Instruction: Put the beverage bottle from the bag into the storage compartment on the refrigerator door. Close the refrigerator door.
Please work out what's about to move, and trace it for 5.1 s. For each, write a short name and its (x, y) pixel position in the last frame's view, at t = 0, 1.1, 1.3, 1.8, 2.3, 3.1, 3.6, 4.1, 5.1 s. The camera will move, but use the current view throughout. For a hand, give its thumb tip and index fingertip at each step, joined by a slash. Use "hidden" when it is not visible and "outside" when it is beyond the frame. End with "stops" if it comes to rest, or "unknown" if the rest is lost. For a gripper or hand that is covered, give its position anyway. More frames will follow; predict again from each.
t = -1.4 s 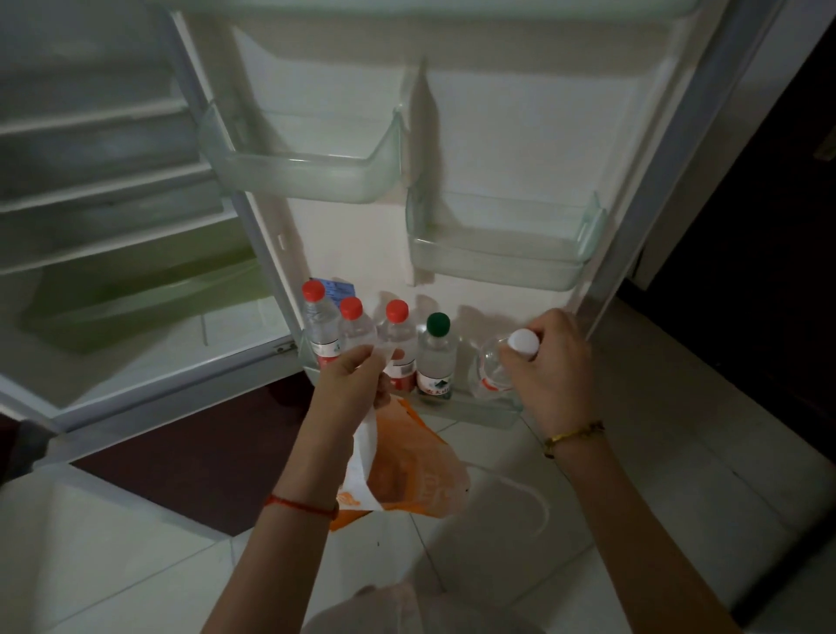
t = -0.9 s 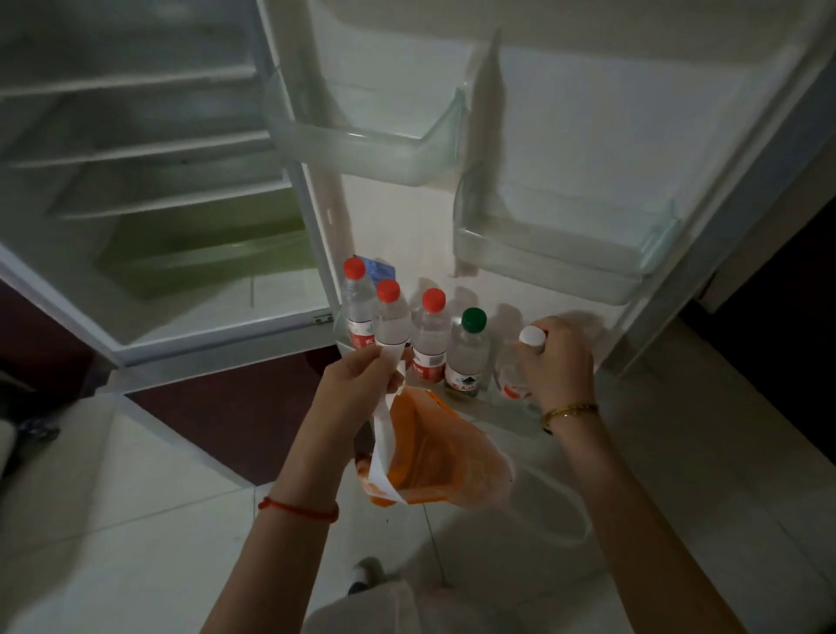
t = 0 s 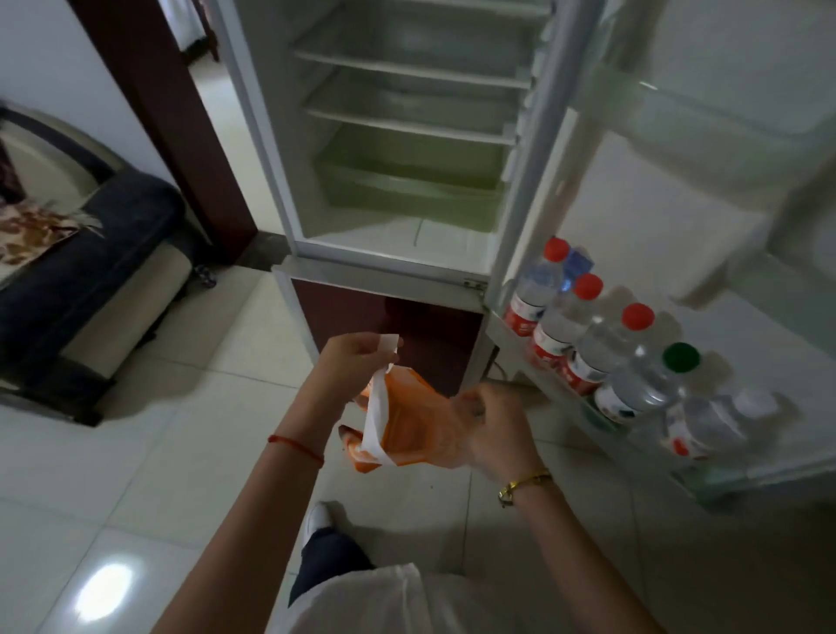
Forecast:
orange bag with white handles: (405, 421) (303, 416) stops
upper refrigerator door: (705, 222) (705, 222) (705, 222) (705, 222) (705, 222) (705, 222) (776, 128) (795, 142) (667, 223)
left hand: (389, 353)/(392, 350) (182, 253)/(187, 243) (206, 220)/(213, 200) (276, 198)/(287, 164) (490, 274)/(511, 211) outside outside outside outside
right hand: (446, 403)/(455, 405) (267, 294)/(278, 287) (273, 263)/(293, 249) (347, 246)/(381, 224) (628, 352)/(681, 310) outside outside outside outside

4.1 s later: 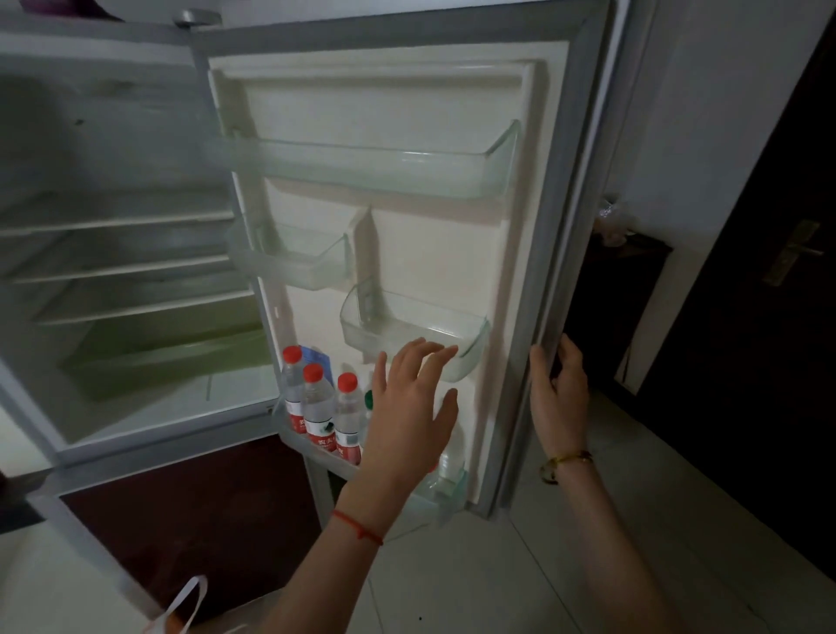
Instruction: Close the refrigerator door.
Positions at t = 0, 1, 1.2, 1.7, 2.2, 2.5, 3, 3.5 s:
upper refrigerator door: (398, 248) (294, 330) (229, 340) (109, 315) (104, 255) (79, 236) (94, 229) (119, 214)
left hand: (451, 390)/(452, 349) (211, 589)/(189, 499) outside/(36, 532) outside outside outside outside outside
right hand: (535, 345)/(551, 326) (297, 564)/(324, 516) (161, 599)/(214, 510) outside outside outside outside outside

